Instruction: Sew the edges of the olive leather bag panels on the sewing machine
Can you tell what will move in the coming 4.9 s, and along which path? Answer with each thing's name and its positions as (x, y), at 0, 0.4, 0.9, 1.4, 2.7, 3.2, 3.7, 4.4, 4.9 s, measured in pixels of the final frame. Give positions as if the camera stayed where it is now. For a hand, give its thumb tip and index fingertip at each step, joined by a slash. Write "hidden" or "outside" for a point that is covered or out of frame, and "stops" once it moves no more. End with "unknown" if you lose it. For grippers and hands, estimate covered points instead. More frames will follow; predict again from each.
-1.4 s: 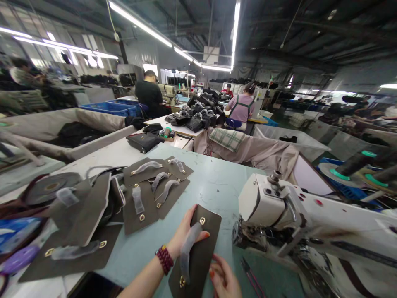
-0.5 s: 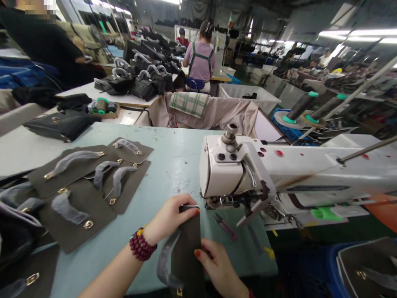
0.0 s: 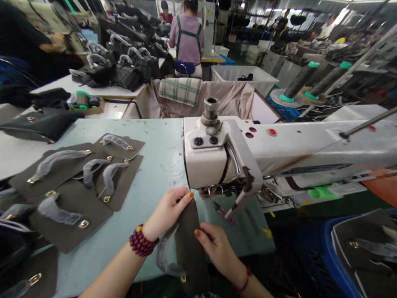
pink-handled thread snips: (223, 212) (223, 212) (221, 212) (230, 207) (213, 202) hidden hidden hidden hidden
left hand: (193, 194)/(192, 206) (191, 204)/(188, 208) (195, 205)/(199, 205) (197, 205)/(201, 205) stops
right hand: (197, 231)/(201, 244) (200, 228)/(200, 240) (226, 216)/(224, 209) (232, 210)/(228, 203) (209, 204)/(208, 209) (219, 202)/(218, 200) (212, 203)/(211, 203) (219, 200)/(216, 200) (214, 199)/(212, 198)

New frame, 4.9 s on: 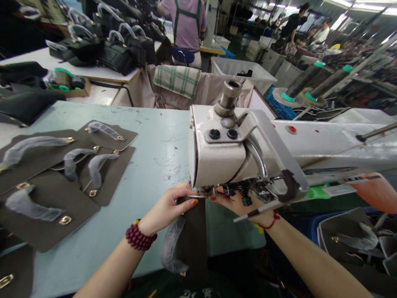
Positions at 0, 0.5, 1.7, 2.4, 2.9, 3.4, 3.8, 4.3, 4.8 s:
right hand: (213, 196)/(211, 195) (213, 196)/(211, 197) (213, 196)/(207, 197) (214, 197)/(210, 196) (211, 196)/(207, 198) (212, 196)/(207, 198) (214, 196)/(210, 197) (215, 199)/(215, 207) (214, 196)/(211, 200)

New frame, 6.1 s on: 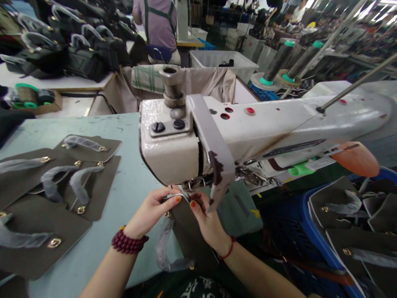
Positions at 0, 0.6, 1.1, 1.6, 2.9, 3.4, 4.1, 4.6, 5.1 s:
olive leather bag panel with plastic-wrapped handle: (188, 235) (189, 236) (182, 237) (176, 239) (179, 237) (180, 239) (147, 186) (157, 171) (157, 171)
pink-handled thread snips: hidden hidden (211, 197) (198, 194) (223, 211) (223, 211) (223, 211) (223, 211) hidden
left hand: (179, 198)/(183, 199) (182, 199)/(185, 198) (178, 198)/(180, 199) (159, 196)/(163, 197) (182, 190)/(181, 186) (182, 187)/(182, 191) (89, 208)/(92, 207) (128, 279)/(132, 273) (151, 274)/(156, 271)
right hand: (193, 202)/(190, 199) (194, 200)/(191, 201) (208, 199)/(205, 198) (194, 200)/(193, 196) (175, 216)/(175, 218) (175, 219)/(177, 221) (154, 185)/(157, 187) (169, 203)/(169, 202) (191, 186)/(191, 186)

